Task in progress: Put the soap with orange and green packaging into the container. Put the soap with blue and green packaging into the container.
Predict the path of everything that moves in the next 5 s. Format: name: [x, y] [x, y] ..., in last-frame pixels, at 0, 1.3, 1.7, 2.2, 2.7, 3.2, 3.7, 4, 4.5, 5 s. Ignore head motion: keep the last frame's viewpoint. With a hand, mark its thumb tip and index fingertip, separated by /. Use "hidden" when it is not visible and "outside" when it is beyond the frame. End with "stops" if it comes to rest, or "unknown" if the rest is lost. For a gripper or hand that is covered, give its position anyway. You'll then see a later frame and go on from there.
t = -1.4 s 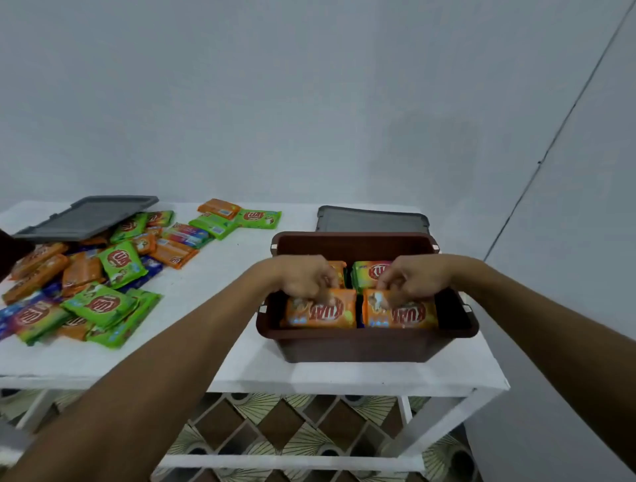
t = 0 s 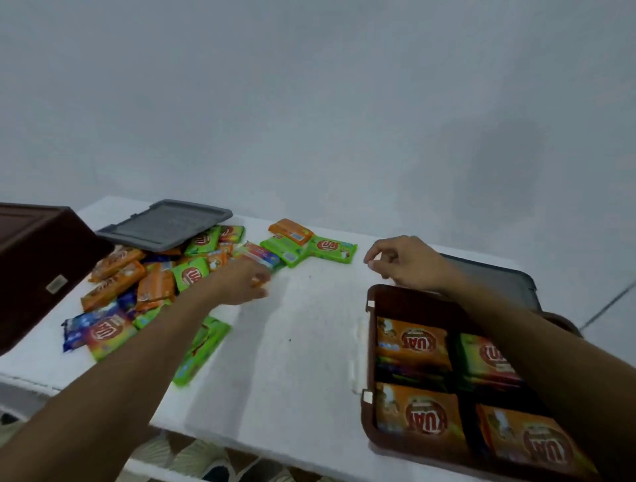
orange soap packet: hidden [238, 260] [247, 265] [328, 266] [417, 331] [417, 338] [414, 336] stops
green soap packet: [285, 248] [280, 246] [309, 246] [426, 269] [504, 349] [505, 356] [501, 353] stops
blue rainbow soap packet: [260, 255] [260, 255] [260, 255] [260, 255] [260, 255] [260, 255] [260, 255] [260, 255] [266, 260] [270, 245]
green soap packet: [332, 248] [332, 248] [332, 248] [332, 248] [332, 248] [332, 248] [332, 248] [332, 248] [320, 244] [331, 256]
left hand: [265, 292]/[268, 282] [252, 243]/[232, 252] [258, 259]/[258, 264] [349, 250]/[348, 254] [442, 329]/[436, 310] [440, 346]/[427, 322] [430, 354]/[428, 322] [353, 271]/[348, 270] [257, 260]/[266, 252] [271, 246]/[271, 247]
right hand: [370, 263]/[367, 266] [289, 263]/[291, 240] [316, 248]/[308, 247] [413, 260]/[412, 265] [491, 342]/[487, 316] [492, 354]/[486, 335] [490, 357]/[486, 337] [450, 301]/[447, 299] [320, 251]/[320, 249] [318, 259]/[329, 241]

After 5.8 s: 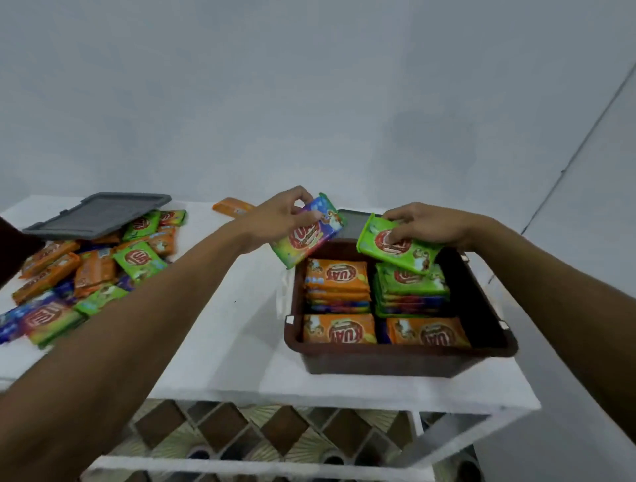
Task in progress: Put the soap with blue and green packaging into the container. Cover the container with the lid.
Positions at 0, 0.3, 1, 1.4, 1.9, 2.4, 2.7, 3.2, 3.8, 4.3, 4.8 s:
blue rainbow soap packet: [307, 232] [342, 300] [339, 329] [339, 329] [339, 329] [339, 329] [339, 329] [339, 329] hidden hidden hidden
green soap packet: [399, 244] [432, 313] [435, 333] [435, 333] [435, 333] [435, 333] [435, 333] [435, 333] hidden hidden hidden
grey plastic lid: [356, 225] [356, 225] [356, 225] [356, 225] [356, 225] [388, 235] [388, 239] [394, 200] [391, 290] [384, 287] [383, 284]
left hand: [324, 213]/[317, 212] [363, 290]/[359, 286] [355, 286]/[354, 276] [354, 298]/[350, 271] [354, 223]/[344, 224] [362, 215]/[345, 222] [362, 209]/[343, 212] [293, 143]/[329, 182] [315, 254]/[322, 273] [318, 285]/[314, 282] [328, 292]/[312, 289]
right hand: [386, 241]/[378, 241] [418, 308]/[404, 307] [417, 295]/[407, 289] [409, 301]/[420, 278] [429, 227]/[433, 229] [415, 221]/[428, 231] [415, 222]/[434, 224] [518, 159]/[477, 183] [493, 266]/[485, 265] [459, 289]/[465, 276] [459, 302]/[468, 281]

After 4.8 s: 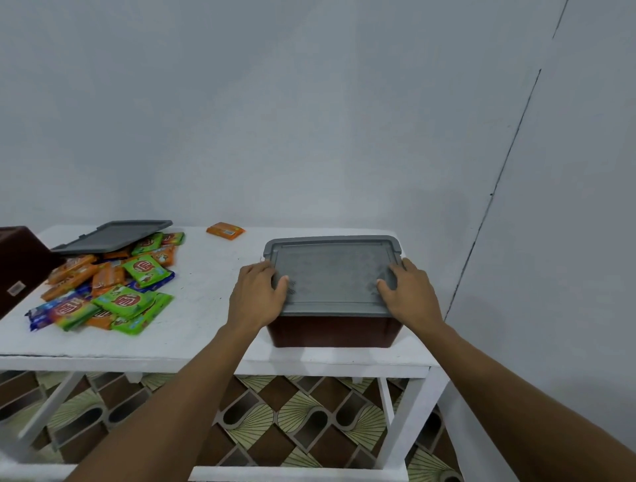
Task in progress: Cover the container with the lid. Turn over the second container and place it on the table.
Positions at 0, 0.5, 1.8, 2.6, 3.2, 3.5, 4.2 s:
grey plastic lid: [333, 275] [331, 276] [316, 268] [299, 245] stops
brown plastic container: [333, 329] [333, 329] [316, 323] [300, 289] [311, 284] stops
orange soap packet: [70, 281] [70, 281] [70, 281] [70, 281] [70, 281] [81, 271] [107, 265]
blue rainbow soap packet: [71, 311] [71, 311] [71, 311] [71, 311] [71, 311] [85, 303] [111, 285]
orange soap packet: [100, 320] [100, 320] [100, 320] [100, 320] [100, 320] [113, 311] [112, 306]
green soap packet: [146, 269] [146, 269] [146, 269] [146, 269] [146, 269] [146, 269] [156, 247]
green soap packet: [123, 301] [123, 301] [123, 301] [123, 301] [114, 300] [131, 290] hidden
orange soap packet: [108, 276] [108, 276] [108, 276] [108, 276] [108, 276] [108, 276] [134, 258]
green soap packet: [146, 313] [146, 313] [146, 313] hidden hidden hidden [175, 283]
left hand: [284, 273]/[274, 275] [283, 272]/[276, 262] [277, 272]/[267, 257] [218, 261]/[224, 244] [70, 301]/[67, 277] [89, 289]/[85, 262] [92, 245]/[99, 237]
right hand: [379, 278]/[390, 266] [374, 279]/[385, 281] [325, 287]/[333, 269] [258, 252]/[276, 250] [91, 316]/[113, 285] [109, 305]/[127, 281] [123, 253]/[141, 256]

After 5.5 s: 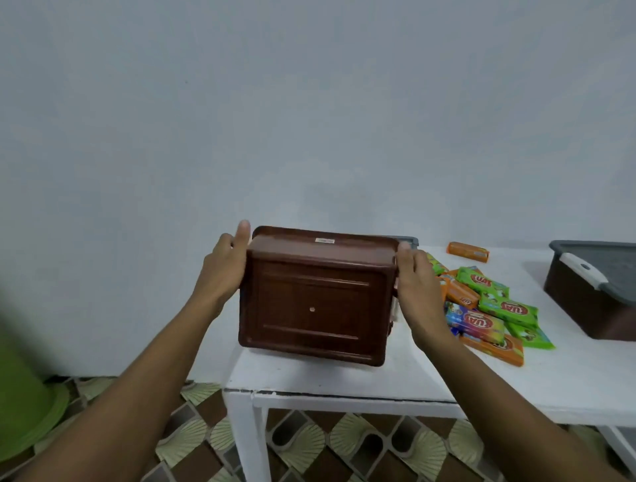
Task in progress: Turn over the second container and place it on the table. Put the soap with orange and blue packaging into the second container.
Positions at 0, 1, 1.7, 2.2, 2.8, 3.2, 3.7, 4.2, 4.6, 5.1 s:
brown plastic container: [318, 295] [326, 312] [327, 308] [329, 302] stops
orange soap packet: hidden hidden hidden [441, 292] [439, 288] [452, 284] [351, 263] [300, 308] [302, 307] [305, 305]
blue rainbow soap packet: [475, 323] [475, 323] [475, 323] [464, 316] [534, 329] [526, 314] [432, 264] [356, 306] [350, 310] [347, 311]
left hand: [247, 221]/[250, 248] [275, 276]/[266, 284] [293, 281]/[271, 260] [422, 271]/[404, 257] [443, 294]/[414, 283] [455, 281]/[448, 280] [356, 255]/[351, 262] [306, 302]/[306, 305] [307, 299]/[314, 291] [302, 311]/[306, 300]
right hand: [405, 242]/[389, 257] [395, 283]/[403, 289] [386, 275]/[401, 276] [466, 325]/[471, 312] [525, 332]/[517, 317] [519, 302]/[514, 300] [421, 249]/[420, 251] [345, 298]/[341, 296] [343, 293]/[337, 281] [349, 312]/[346, 294]

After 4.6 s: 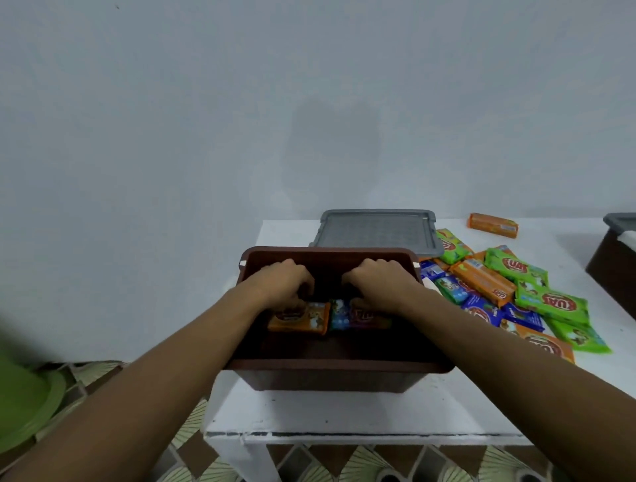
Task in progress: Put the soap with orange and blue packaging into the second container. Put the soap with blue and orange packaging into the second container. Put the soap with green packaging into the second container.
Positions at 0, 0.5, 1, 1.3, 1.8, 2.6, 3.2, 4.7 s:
orange soap packet: [299, 317] [303, 314] [315, 314] stops
dark blue soap packet: [479, 312] [479, 312] [479, 312] [479, 312] [485, 324] [349, 282] [296, 346] [295, 350]
orange soap packet: [539, 343] [539, 343] [539, 343] [535, 349] [550, 367] [472, 268] [361, 351] hidden
green soap packet: [516, 267] [516, 267] [516, 267] [516, 267] [516, 267] [516, 267] [516, 267] [532, 271]
green soap packet: [552, 302] [552, 302] [552, 302] [552, 302] [552, 302] [552, 302] [552, 302] [565, 314]
left hand: [306, 305]/[313, 292] [300, 319]/[304, 304] [415, 262]/[408, 260] [513, 283]/[496, 280] [498, 336]/[471, 308] [369, 269]/[362, 271] [311, 337]/[316, 339] [533, 286]/[526, 291]
right hand: [350, 297]/[342, 280] [359, 320]/[353, 294] [482, 291]/[467, 286] [541, 345]/[523, 320] [551, 369]/[542, 336] [461, 260]/[453, 254] [365, 339]/[355, 340] [566, 323]/[573, 302]

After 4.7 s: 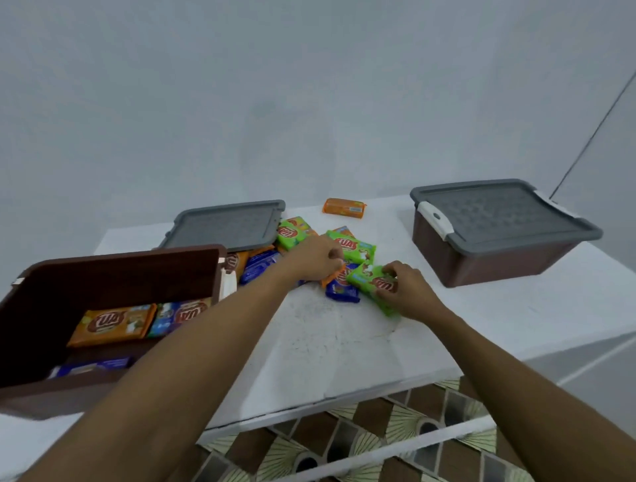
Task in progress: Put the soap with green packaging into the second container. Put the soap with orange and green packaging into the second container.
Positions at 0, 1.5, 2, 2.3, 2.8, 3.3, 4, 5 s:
green soap packet: [349, 247] [103, 282] [100, 325] [96, 325] [89, 325] stops
green soap packet: [374, 282] [226, 255] [207, 306] [205, 309] stops
orange soap packet: [316, 265] [316, 265] [316, 265] [316, 265] [316, 265] [316, 265] [329, 258] [106, 297]
green soap packet: [399, 291] [399, 291] [399, 291] [399, 291] [399, 291] [396, 290] [393, 287] [203, 259]
left hand: [339, 261]/[337, 267] [121, 276]/[122, 273] [111, 311]/[124, 290] [109, 335]/[121, 308] [118, 318]/[126, 299] [261, 247]/[263, 241] [337, 269]/[338, 242] [115, 278]/[115, 288]
right hand: [373, 290]/[384, 270] [194, 246]/[193, 248] [168, 289]/[160, 279] [167, 312]/[164, 291] [155, 294]/[157, 275] [338, 285]/[344, 271] [384, 287]/[388, 272] [171, 250]/[175, 252]

